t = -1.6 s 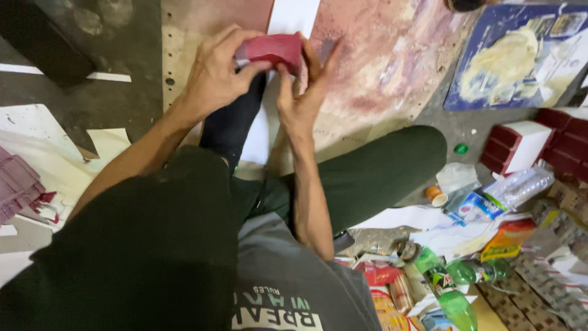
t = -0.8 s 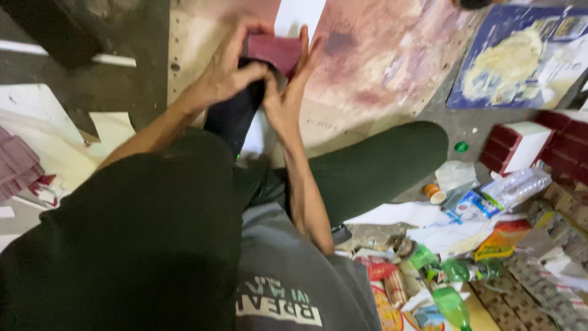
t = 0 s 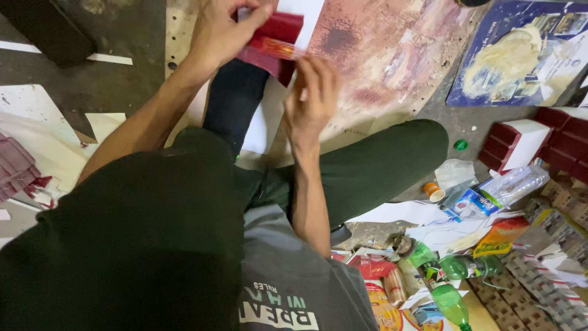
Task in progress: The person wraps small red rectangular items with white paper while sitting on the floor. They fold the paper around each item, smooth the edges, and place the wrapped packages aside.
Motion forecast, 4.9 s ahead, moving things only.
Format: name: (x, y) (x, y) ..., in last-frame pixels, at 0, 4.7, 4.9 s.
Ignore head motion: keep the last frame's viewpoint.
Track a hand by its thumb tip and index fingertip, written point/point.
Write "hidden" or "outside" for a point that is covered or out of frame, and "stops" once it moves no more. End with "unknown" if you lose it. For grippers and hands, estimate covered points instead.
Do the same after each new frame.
stack of red covers with white edges: (274, 44) (327, 89) (328, 100)
right hand: (299, 70)/(301, 57) (328, 109)/(338, 91) (322, 113)/(336, 83)

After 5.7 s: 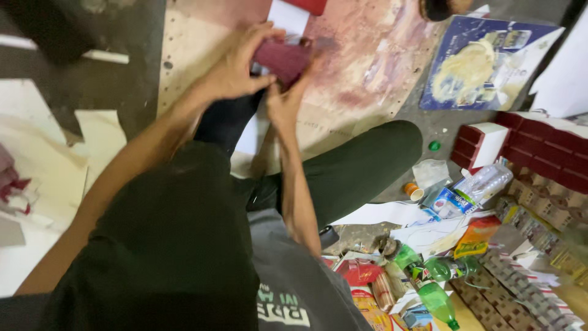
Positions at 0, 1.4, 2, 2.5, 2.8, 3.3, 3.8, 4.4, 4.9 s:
stack of red covers with white edges: (282, 61) (272, 78) (282, 81) (260, 70) (254, 60) (269, 67) (270, 67) (269, 60) (270, 58)
left hand: (265, 74)/(270, 33) (260, 88)/(265, 78) (266, 93)/(277, 73) unknown
right hand: (279, 81)/(322, 47) (286, 76)/(293, 65) (334, 93)/(356, 78) (251, 101)/(293, 63) (280, 86)/(309, 57) (256, 102)/(298, 79) (268, 89)/(287, 64) (271, 87)/(281, 67) (271, 84)/(284, 68)

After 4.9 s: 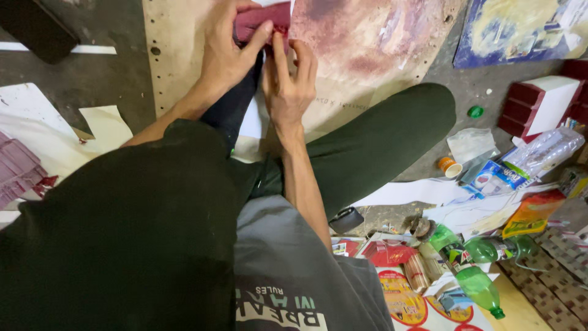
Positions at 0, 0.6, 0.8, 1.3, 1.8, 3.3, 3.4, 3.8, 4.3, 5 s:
stack of red covers with white edges: (263, 25) (262, 32) (261, 34) (262, 27) (262, 28) (253, 36) (257, 37) (258, 36) (259, 35) (260, 30)
left hand: (267, 25)/(253, 10) (265, 25)/(253, 11) (264, 24)/(253, 12) (266, 23)/(251, 10) (269, 23)/(257, 8) (250, 29)/(251, 14) unknown
right hand: (268, 56)/(278, 34) (265, 62)/(282, 38) (267, 63)/(295, 33) (270, 57)/(277, 35) (269, 56)/(275, 34) (254, 72)/(274, 27) (259, 65)/(296, 28) (262, 73)/(276, 46) (263, 63)/(306, 38) (273, 45)/(333, 12)

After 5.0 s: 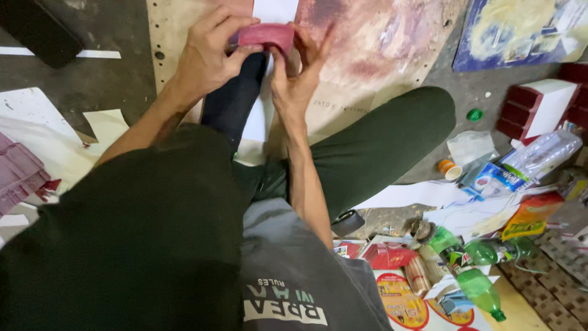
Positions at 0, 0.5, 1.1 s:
left hand: (259, 49)/(252, 23) (256, 40)/(250, 15) (265, 52)/(267, 26)
right hand: (278, 52)/(336, 20) (239, 78)/(264, 34) (276, 54)/(313, 18)

